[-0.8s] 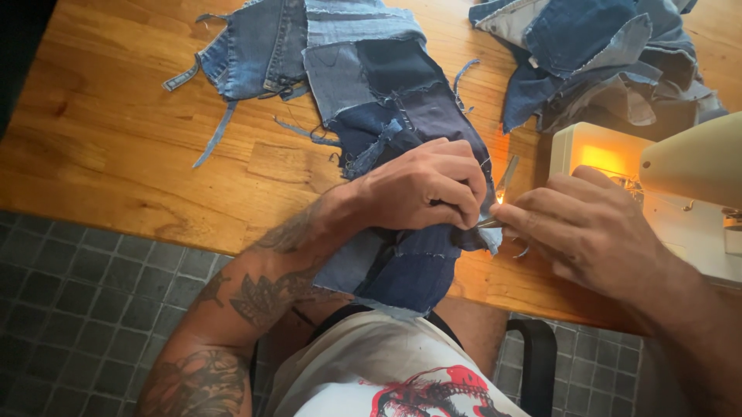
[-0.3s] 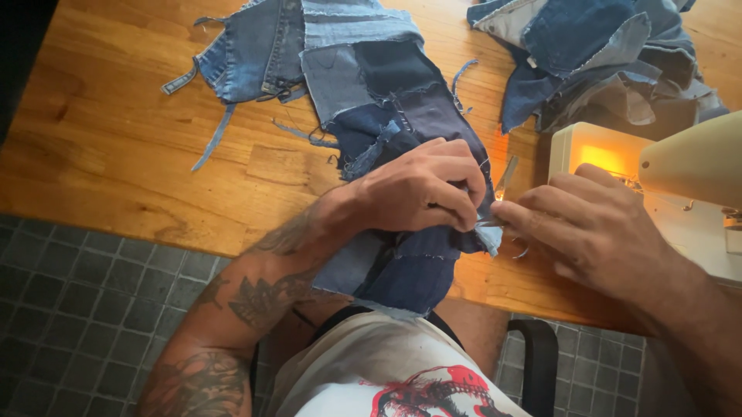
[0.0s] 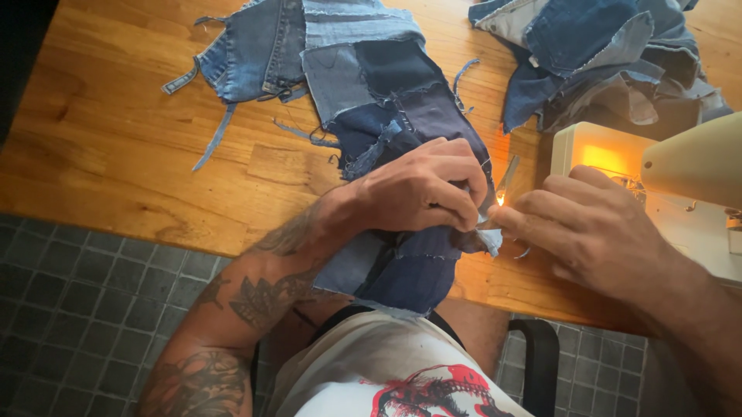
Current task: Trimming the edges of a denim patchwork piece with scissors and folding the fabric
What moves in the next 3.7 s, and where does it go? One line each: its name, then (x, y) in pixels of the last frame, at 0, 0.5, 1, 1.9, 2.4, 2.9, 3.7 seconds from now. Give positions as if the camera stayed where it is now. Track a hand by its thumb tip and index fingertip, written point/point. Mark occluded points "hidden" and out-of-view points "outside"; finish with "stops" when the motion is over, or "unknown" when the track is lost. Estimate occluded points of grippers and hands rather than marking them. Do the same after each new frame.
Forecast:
denim patchwork piece: (388, 145) (391, 144) (398, 145) (405, 152) (405, 158) (401, 156) (399, 162)
small thread snips: (492, 224) (508, 202) (516, 203) (532, 184) (525, 189) (521, 192) (529, 252)
left hand: (481, 216)/(460, 225) (486, 217)/(469, 224) (488, 211)/(476, 230) (487, 248)/(474, 254) (508, 233)/(504, 223) (498, 240)/(491, 236) (487, 241)/(482, 258)
right hand: (529, 225)/(494, 211) (510, 222)/(505, 199) (484, 212)/(482, 224) (502, 194)/(505, 201) (492, 198)/(494, 204) (487, 198)/(488, 203) (538, 270)/(533, 241)

